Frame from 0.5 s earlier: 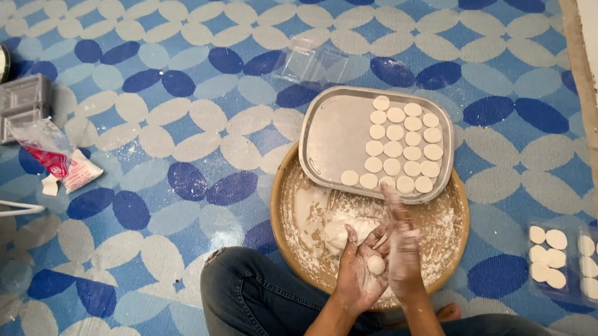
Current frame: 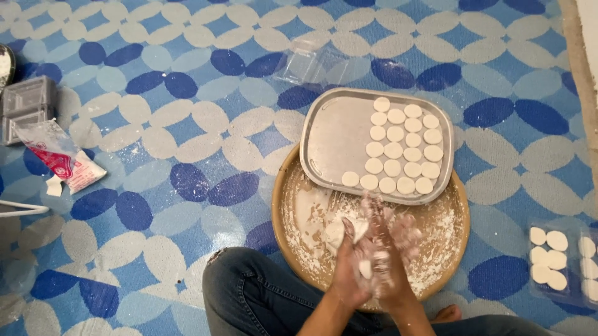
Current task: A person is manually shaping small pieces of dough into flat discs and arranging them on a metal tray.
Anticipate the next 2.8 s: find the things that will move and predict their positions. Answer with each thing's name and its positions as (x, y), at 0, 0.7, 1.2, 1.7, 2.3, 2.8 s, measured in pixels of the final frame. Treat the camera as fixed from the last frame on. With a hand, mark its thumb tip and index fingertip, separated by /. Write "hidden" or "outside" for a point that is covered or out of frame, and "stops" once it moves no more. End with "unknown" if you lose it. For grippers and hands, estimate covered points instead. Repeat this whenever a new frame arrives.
small white dough ball: (365, 268) hidden hidden hidden hidden (379, 257)
left hand: (347, 224)/(386, 218) (340, 232)/(363, 221) (357, 252)/(383, 236) (341, 237)/(370, 224) (348, 235)/(372, 225) (373, 255)/(384, 234)
right hand: (365, 250)/(363, 211) (354, 254)/(360, 215) (364, 247)/(378, 210) (366, 243)/(364, 206) (352, 254)/(371, 212) (392, 227)/(408, 191)

